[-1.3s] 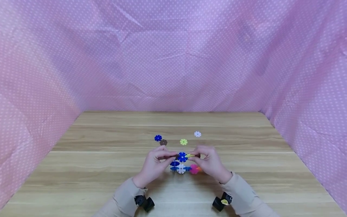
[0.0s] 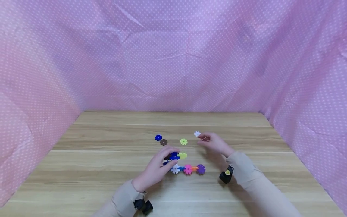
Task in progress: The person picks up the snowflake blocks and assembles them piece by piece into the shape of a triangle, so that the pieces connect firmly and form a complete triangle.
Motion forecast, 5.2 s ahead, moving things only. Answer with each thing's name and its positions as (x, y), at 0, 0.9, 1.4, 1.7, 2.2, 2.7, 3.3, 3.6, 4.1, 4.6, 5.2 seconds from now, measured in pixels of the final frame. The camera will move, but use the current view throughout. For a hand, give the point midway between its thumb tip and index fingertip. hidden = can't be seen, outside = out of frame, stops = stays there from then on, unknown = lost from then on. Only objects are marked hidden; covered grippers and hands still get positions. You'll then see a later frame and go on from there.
white snowflake block: (197, 134) (198, 136) (200, 144) (201, 146) (192, 147) (190, 153) (189, 154) (188, 155) (186, 155) (186, 156) (185, 158)
right hand: (197, 141) (195, 141) (198, 147) (198, 149) (193, 150) (190, 151) (188, 154) (186, 156) (185, 155) (184, 157) (184, 160)

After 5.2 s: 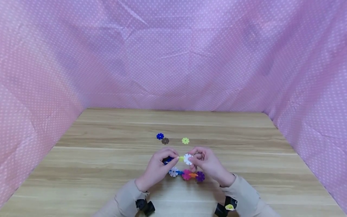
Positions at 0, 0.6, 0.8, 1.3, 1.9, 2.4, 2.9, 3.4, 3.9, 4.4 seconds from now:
left hand: (178, 161) (178, 157) (178, 158) (178, 160) (177, 155) (175, 154) (176, 156) (177, 158) stops
right hand: (186, 160) (185, 157) (186, 158) (185, 159) (186, 154) (184, 153) (183, 156) (184, 158) stops

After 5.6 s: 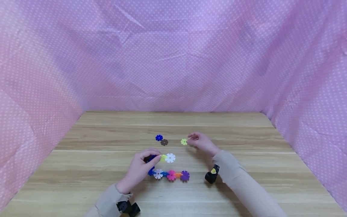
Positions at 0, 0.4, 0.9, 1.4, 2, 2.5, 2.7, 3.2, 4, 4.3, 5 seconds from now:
multicolored snowflake block chain: (164, 169) (163, 169) (164, 169) (165, 167) (167, 165) (168, 165) (168, 165) (169, 165) (171, 168) (166, 168) (141, 166)
white snowflake block: (171, 158) (169, 158) (170, 157) (170, 156) (172, 152) (174, 153) (174, 153) (175, 154) (176, 156) (170, 157) (144, 153)
yellow snowflake block: (184, 142) (184, 141) (185, 143) (185, 148) (181, 151) (183, 151) (183, 152) (183, 152) (183, 155) (178, 156) (152, 152)
left hand: (160, 158) (159, 157) (160, 157) (159, 156) (161, 153) (163, 154) (164, 154) (165, 155) (167, 157) (160, 157) (133, 153)
right hand: (186, 141) (182, 142) (181, 147) (181, 153) (179, 155) (181, 152) (181, 152) (182, 155) (180, 157) (174, 157) (163, 144)

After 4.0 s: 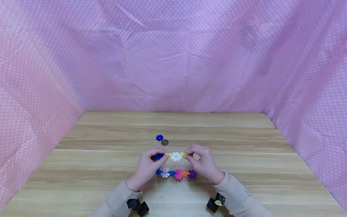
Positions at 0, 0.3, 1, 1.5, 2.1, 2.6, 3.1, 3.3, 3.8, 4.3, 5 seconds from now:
multicolored snowflake block chain: (171, 168) (166, 168) (141, 165) (137, 165) (141, 164) (148, 163) (157, 162) (159, 161) (163, 161) (164, 162) (166, 163)
white snowflake block: (176, 156) (171, 157) (144, 152) (139, 153) (142, 152) (151, 151) (162, 151) (164, 151) (168, 151) (170, 153) (171, 154)
yellow snowflake block: (183, 155) (179, 156) (153, 151) (148, 151) (150, 150) (159, 149) (170, 150) (172, 149) (176, 150) (177, 152) (179, 153)
brown snowflake block: (165, 142) (165, 142) (165, 142) (164, 143) (177, 152) (182, 158) (183, 150) (183, 147) (184, 149) (185, 151) (186, 153)
left hand: (167, 157) (161, 157) (133, 152) (128, 152) (131, 151) (140, 150) (151, 151) (154, 151) (158, 152) (160, 154) (163, 155)
right hand: (181, 157) (175, 157) (164, 144) (160, 151) (173, 157) (180, 160) (180, 153) (180, 148) (181, 149) (181, 150) (182, 153)

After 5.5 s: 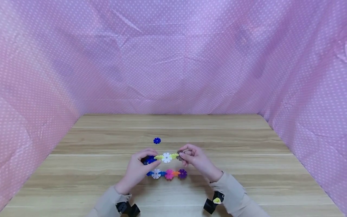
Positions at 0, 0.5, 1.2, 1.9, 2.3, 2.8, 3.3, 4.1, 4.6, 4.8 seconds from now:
multicolored snowflake block chain: (162, 168) (139, 168) (125, 170) (126, 169) (128, 169) (133, 168) (143, 165) (178, 165) (178, 175) (178, 175)
white snowflake block: (166, 157) (139, 156) (124, 157) (125, 156) (128, 156) (133, 155) (142, 150) (169, 153) (169, 166) (168, 165)
yellow snowflake block: (175, 156) (147, 154) (132, 155) (133, 154) (135, 154) (141, 152) (149, 147) (171, 147) (171, 161) (171, 161)
brown snowflake block: (181, 156) (155, 153) (141, 153) (142, 152) (143, 152) (149, 151) (156, 144) (174, 141) (173, 153) (173, 153)
dark blue snowflake block: (157, 140) (157, 140) (157, 141) (165, 152) (170, 155) (172, 154) (173, 154) (192, 137) (184, 146) (183, 147)
left hand: (158, 160) (129, 156) (114, 157) (115, 157) (117, 156) (122, 156) (132, 153) (165, 162) (170, 158) (172, 158)
right hand: (177, 155) (169, 148) (153, 150) (162, 159) (167, 160) (167, 160) (168, 157) (188, 139) (181, 149) (180, 150)

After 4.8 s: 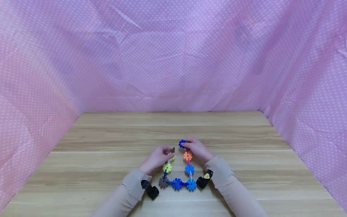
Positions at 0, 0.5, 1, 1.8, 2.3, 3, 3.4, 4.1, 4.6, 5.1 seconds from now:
dark blue snowflake block: (183, 144) (181, 146) (180, 146) (181, 146) (180, 147) (181, 146) (178, 146) (177, 148) stops
left hand: (173, 154) (175, 153) (175, 153) (176, 154) (176, 154) (176, 153) (175, 154) (173, 147) (174, 148) (175, 151)
right hand: (180, 147) (178, 145) (177, 145) (178, 146) (179, 147) (179, 147) (177, 146) (176, 149) (177, 151) (179, 155)

